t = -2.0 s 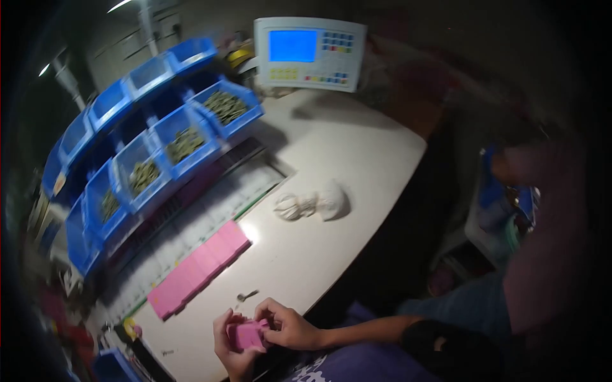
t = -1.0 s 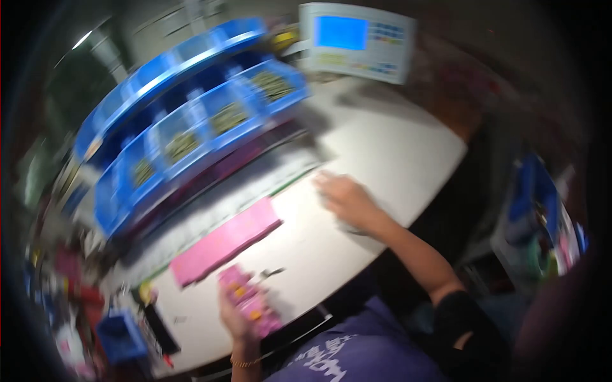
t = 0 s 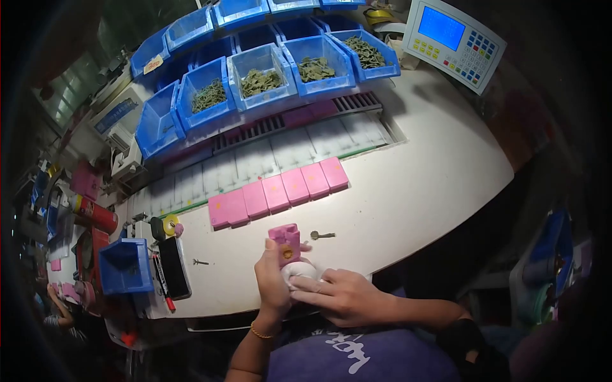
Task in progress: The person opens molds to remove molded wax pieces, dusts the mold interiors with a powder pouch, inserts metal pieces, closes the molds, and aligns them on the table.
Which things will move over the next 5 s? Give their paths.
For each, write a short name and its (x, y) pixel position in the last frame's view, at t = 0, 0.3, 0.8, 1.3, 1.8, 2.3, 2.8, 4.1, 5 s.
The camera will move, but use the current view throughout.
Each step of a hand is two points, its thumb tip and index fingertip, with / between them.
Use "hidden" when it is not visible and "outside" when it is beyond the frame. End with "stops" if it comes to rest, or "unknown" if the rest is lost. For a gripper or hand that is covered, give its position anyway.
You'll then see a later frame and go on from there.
pink rubber mold: (288, 254) (292, 258) (327, 268) (266, 269) (187, 173) (181, 177) (181, 177) (181, 177) hidden
white cloth powder pouch: (301, 277) (370, 202) (394, 184) stops
green wax piece with stem: (320, 235) (320, 235) (320, 235) (319, 237) (331, 220) (304, 247) (322, 252) (328, 253) (337, 247)
left hand: (264, 240)/(297, 241) (266, 244)/(300, 250) (316, 276)/(310, 267) (270, 274)/(258, 252) (196, 179)/(186, 175) (311, 258)/(318, 251) (309, 267)/(323, 277) (312, 273)/(319, 279) (307, 309)/(306, 305)
right hand: (332, 301)/(300, 289) (364, 255)/(352, 219) (324, 283)/(318, 263) (329, 241)/(328, 234) (340, 233)/(341, 228) (319, 262)/(321, 248) (321, 263)/(315, 266) (324, 263)/(321, 270) (332, 256)/(323, 257)

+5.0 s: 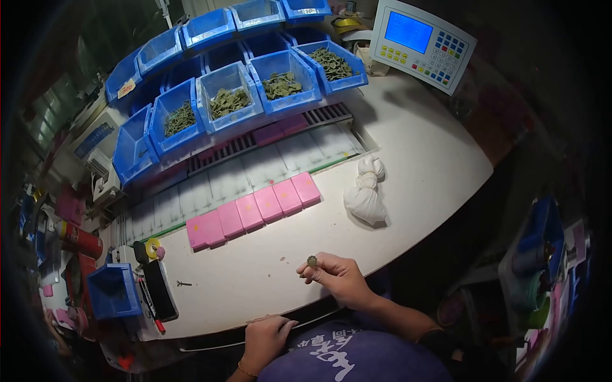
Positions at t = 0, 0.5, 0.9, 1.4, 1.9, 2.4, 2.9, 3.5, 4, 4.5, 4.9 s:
pink rubber mold: (306, 189) (306, 189) (306, 189) (306, 189) (306, 189) (306, 189) (306, 189) (306, 189) (299, 267) (298, 285) (298, 268)
green wax piece with stem: (312, 262) (314, 272) (313, 271) (317, 265) (316, 266) (313, 267) (347, 182) hidden hidden hidden hidden
left hand: (291, 323)/(290, 319) (303, 292)/(302, 278) (302, 289)/(302, 275) (299, 287)/(300, 279) (300, 284)/(302, 281) (296, 282)/(300, 282) (275, 298)/(274, 302) (284, 302)/(281, 309) (271, 277)/(294, 272) (308, 294)/(294, 269) (313, 296)/(284, 277)
right hand: (306, 271)/(299, 272) (310, 283)/(305, 278) (308, 283)/(305, 276) (312, 275)/(303, 274) (310, 275)/(301, 276) (309, 277)/(303, 277) (352, 190)/(346, 184) (309, 207)/(305, 196) (312, 281)/(296, 233) (302, 285)/(289, 279) (318, 246)/(302, 254)

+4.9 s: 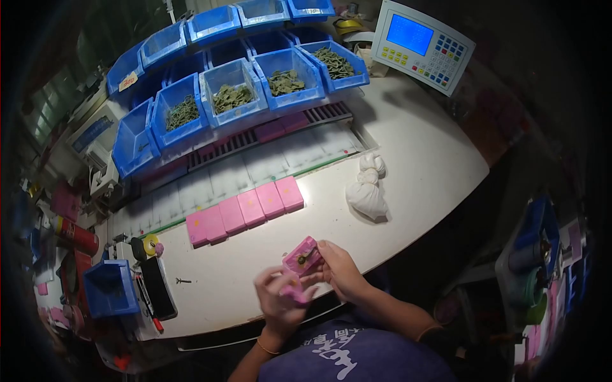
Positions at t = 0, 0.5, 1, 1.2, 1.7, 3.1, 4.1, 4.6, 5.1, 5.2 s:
pink rubber mold: (301, 263) (280, 286) (279, 265) (280, 266) (275, 271) (269, 307) (298, 286) (203, 266) (134, 218) (134, 218)
white cloth powder pouch: (367, 191) (367, 191) (367, 191) (367, 191) (367, 191) (276, 254) (368, 208) stops
green wax piece with stem: (304, 258) (299, 262) (293, 266) (291, 268) (290, 233) (290, 233) (290, 233) (286, 232) (297, 237) (286, 250)
left hand: (317, 290)/(289, 271) (268, 270)/(264, 275) (295, 269)/(285, 275) (285, 270)/(279, 278) (263, 275)/(261, 278) (245, 262)/(281, 260) (288, 284)/(284, 275) (224, 261)/(211, 245) (231, 223)/(224, 215) (273, 265)/(272, 254)
right hand: (322, 241)/(305, 250) (277, 268)/(275, 255) (300, 276)/(294, 266) (295, 275)/(291, 265) (300, 256)/(302, 235) (301, 275)/(273, 255) (301, 283)/(292, 268) (301, 233)/(299, 227) (310, 247)/(312, 243) (303, 258)/(305, 253)

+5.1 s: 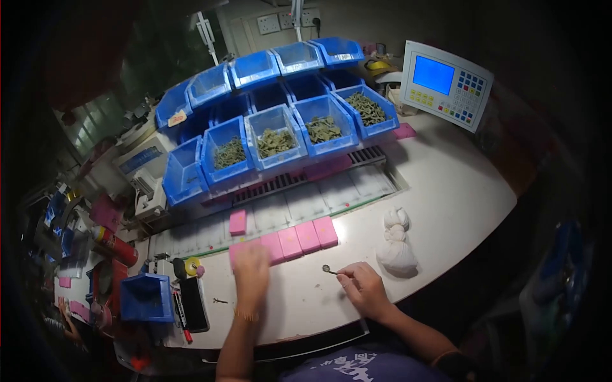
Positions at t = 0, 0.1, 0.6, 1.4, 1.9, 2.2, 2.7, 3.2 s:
green wax piece with stem: (329, 270) (317, 281) (312, 295) (330, 299) (332, 299) (332, 299) (337, 290) (335, 293)
left hand: (271, 255)/(265, 247) (305, 294)/(305, 284) (308, 304)/(322, 310) (321, 315)/(326, 310) (320, 313)/(321, 309) (319, 313)/(326, 314) (329, 340)/(328, 337) (316, 346)/(317, 341)
right hand: (340, 280)/(342, 277) (333, 289)/(335, 284) (332, 305)/(327, 297) (327, 309)/(325, 305) (329, 307)/(326, 301) (329, 308)/(325, 304) (333, 299)/(331, 296) (334, 299)/(334, 294)

